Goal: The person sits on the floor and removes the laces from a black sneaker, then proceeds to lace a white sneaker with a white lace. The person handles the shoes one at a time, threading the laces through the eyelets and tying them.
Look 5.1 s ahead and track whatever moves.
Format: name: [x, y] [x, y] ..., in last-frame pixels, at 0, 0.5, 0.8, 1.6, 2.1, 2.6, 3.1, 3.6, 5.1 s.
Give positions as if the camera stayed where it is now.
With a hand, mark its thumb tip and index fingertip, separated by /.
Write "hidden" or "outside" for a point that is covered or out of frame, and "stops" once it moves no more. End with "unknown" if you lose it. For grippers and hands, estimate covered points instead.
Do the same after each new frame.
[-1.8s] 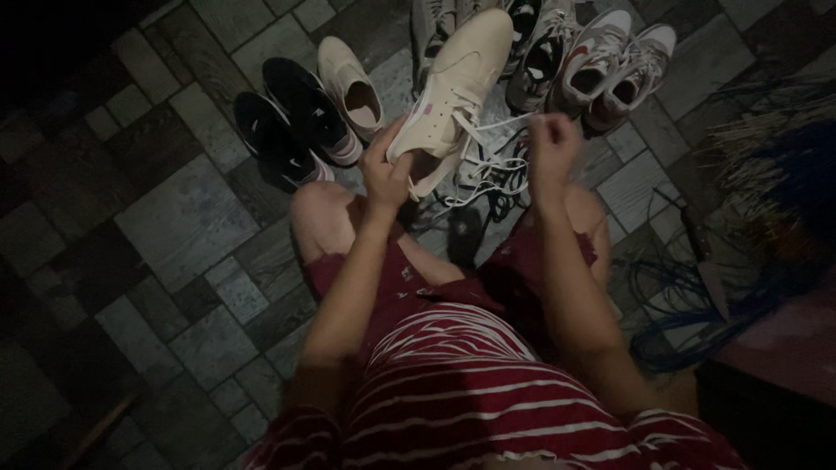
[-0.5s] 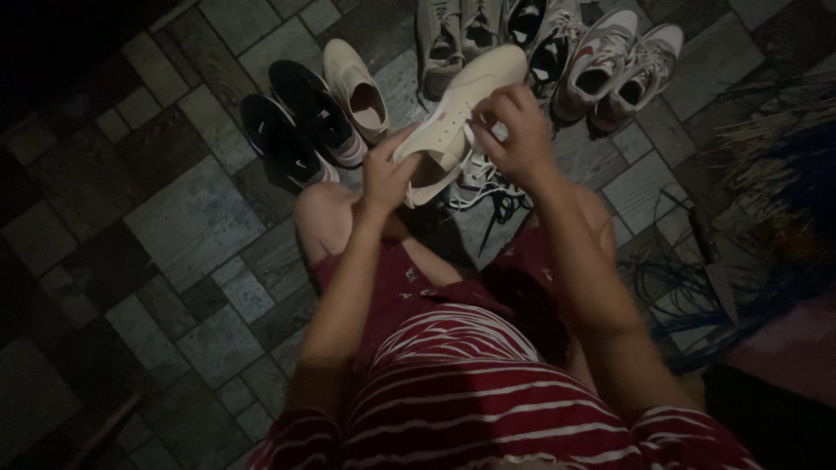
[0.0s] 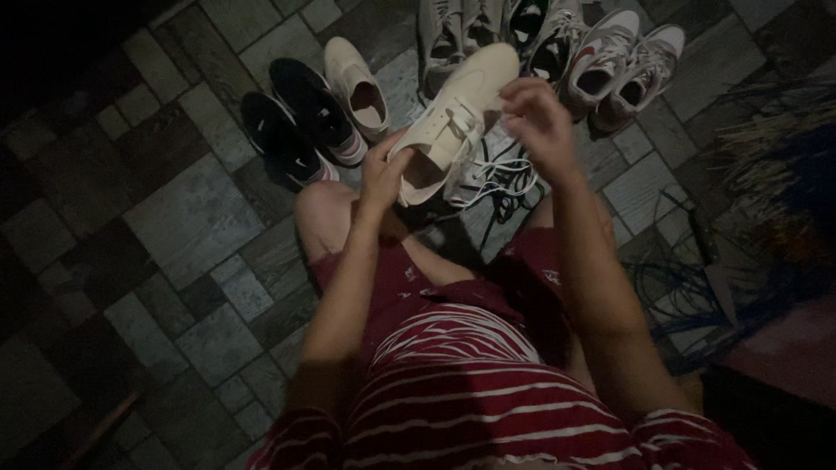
cream sneaker: [453, 120] [460, 126] [453, 136] [458, 137] [460, 148] [448, 164] [457, 162] [450, 126] [431, 120]
white shoelace: [468, 128] [487, 125] [480, 151] [480, 140] [484, 151] [475, 161] [488, 151] [468, 130] [484, 126]
left hand: [409, 150]/[411, 130] [415, 152]/[419, 135] [417, 156]/[421, 137] [414, 157]/[416, 139] [418, 165]/[420, 145] [416, 171]/[421, 153] [420, 175]/[423, 155] [419, 159]/[411, 133] [393, 162]/[389, 129]
right hand: [509, 125]/[510, 113] [522, 94]/[519, 91] [468, 132]/[467, 115] [517, 96]/[526, 83] [537, 95]/[536, 89] [467, 146]/[458, 134] [526, 97]/[519, 97] [473, 140]/[478, 131] [533, 111]/[523, 110]

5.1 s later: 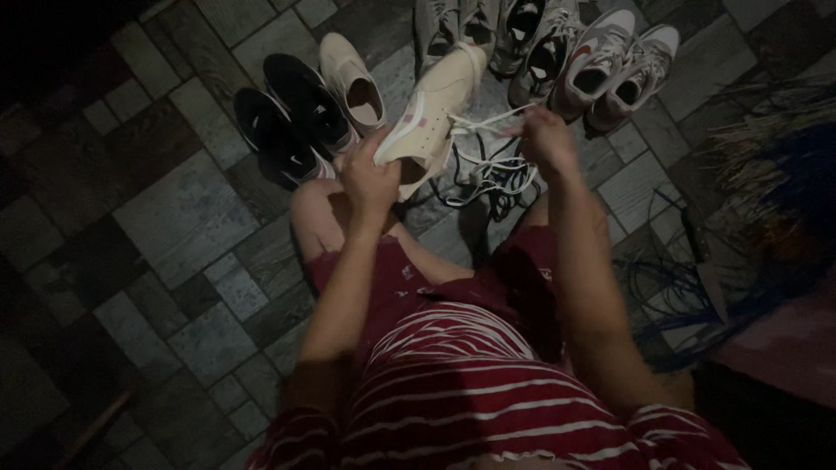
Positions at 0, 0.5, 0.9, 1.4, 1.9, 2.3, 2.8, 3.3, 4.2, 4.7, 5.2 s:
cream sneaker: [431, 117] [426, 107] [434, 114] [442, 134] [449, 125] [416, 101] [434, 107] [427, 103] [427, 91] [442, 108] [447, 128]
white shoelace: [483, 124] [455, 114] [460, 115] [475, 133] [463, 124] [459, 146] [456, 112] [450, 106] [448, 135] [462, 114] [468, 129]
left hand: [392, 160]/[389, 126] [376, 144]/[379, 126] [389, 144]/[390, 129] [405, 153]/[403, 138] [403, 148]/[406, 137] [371, 135]/[379, 126] [390, 140]/[391, 124] [380, 137]/[384, 122] [382, 141]/[379, 113] [402, 152]/[397, 122] [404, 153]/[403, 132]
right hand: [532, 110]/[522, 109] [536, 102]/[530, 105] [468, 140]/[474, 127] [492, 116]/[476, 119] [476, 154]/[481, 145] [507, 213]/[503, 208] [457, 132]/[461, 133] [481, 132]/[488, 135] [445, 216]/[444, 203] [466, 113]/[473, 102] [475, 139]/[477, 137]

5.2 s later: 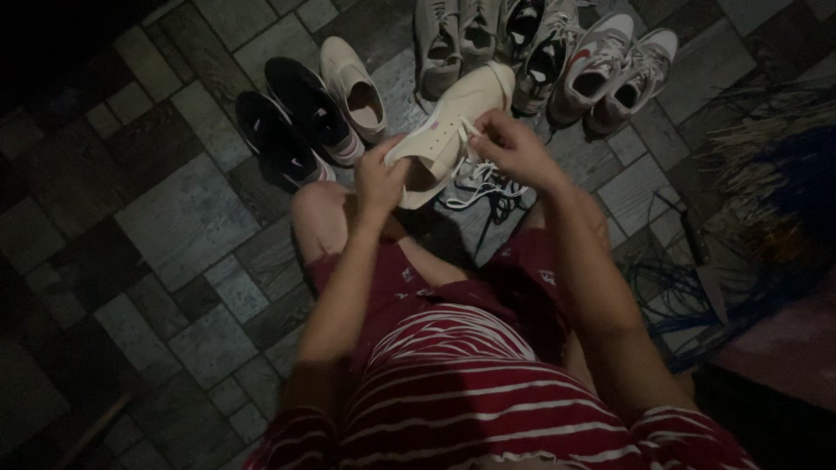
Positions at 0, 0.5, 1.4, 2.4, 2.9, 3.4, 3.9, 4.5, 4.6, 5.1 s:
cream sneaker: [447, 131] [423, 124] [408, 133] [458, 155] [454, 158] [458, 163] [451, 124] [451, 140] [446, 138] [431, 131]
white shoelace: [468, 132] [500, 111] [475, 135] [511, 140] [499, 155] [502, 149] [477, 155] [469, 158] [468, 158] [491, 153]
left hand: [404, 156]/[404, 135] [381, 150]/[380, 132] [370, 156]/[368, 139] [418, 169]/[418, 149] [422, 166]/[425, 147] [426, 169]/[425, 149] [409, 154]/[406, 131] [413, 159]/[409, 140] [406, 158]/[404, 143] [390, 149]/[395, 140]
right hand: [475, 142]/[477, 139] [605, 87]/[599, 91] [546, 121]/[547, 118] [586, 79]/[582, 77] [488, 133]/[486, 121] [520, 97]/[508, 101] [473, 149]/[485, 142] [470, 150]/[480, 152] [472, 155]/[478, 156] [556, 110]/[551, 126]

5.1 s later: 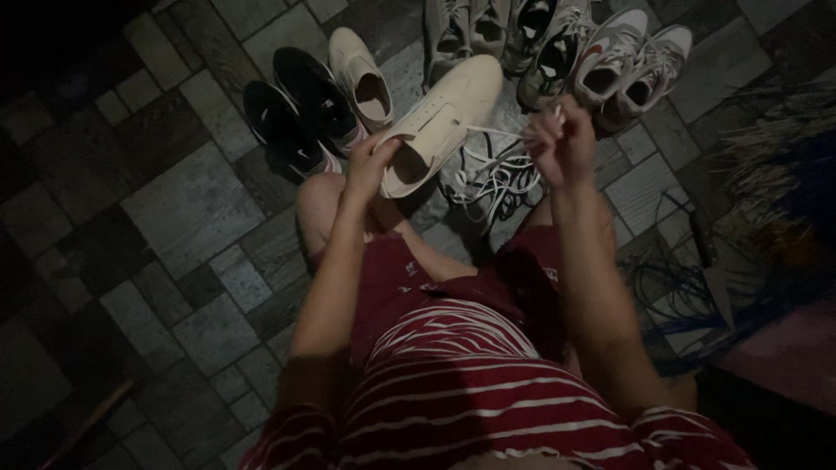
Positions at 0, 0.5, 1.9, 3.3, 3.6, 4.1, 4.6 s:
cream sneaker: [438, 123] [448, 126] [437, 112] [382, 48] stops
white shoelace: [499, 141] [474, 156] [496, 196] stops
grey sneaker: [447, 34] [447, 34] [447, 34] [481, 98] [474, 123] [448, 103] [430, 100]
left hand: [395, 141]/[401, 132] [403, 144]/[408, 136] [422, 158]/[411, 140] [470, 221]/[471, 198] [450, 186]/[437, 163] [404, 141]/[420, 136] [418, 137]/[420, 127]
right hand: [565, 103]/[559, 120] [473, 135]/[481, 141] [455, 143]/[455, 147] [484, 141]/[484, 128] [473, 186]/[479, 176] [464, 201]/[471, 191] [454, 176]/[449, 159]

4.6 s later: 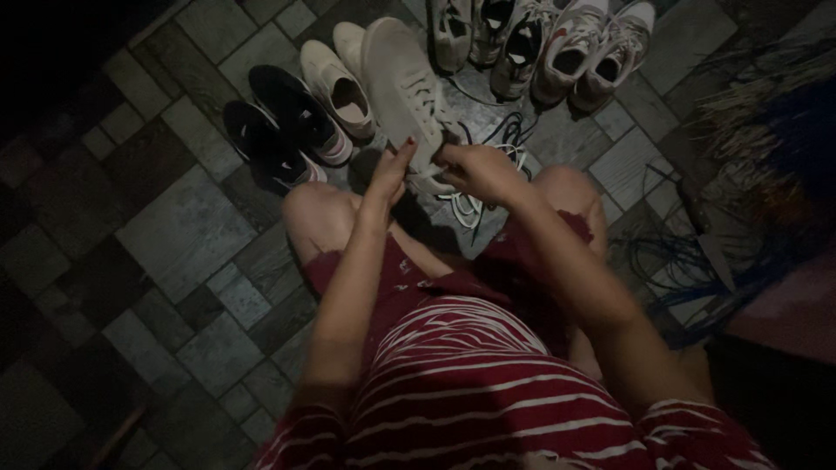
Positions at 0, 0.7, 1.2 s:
right hand: [447, 176]/[440, 160] [480, 112]/[489, 103] [503, 114]/[490, 106]

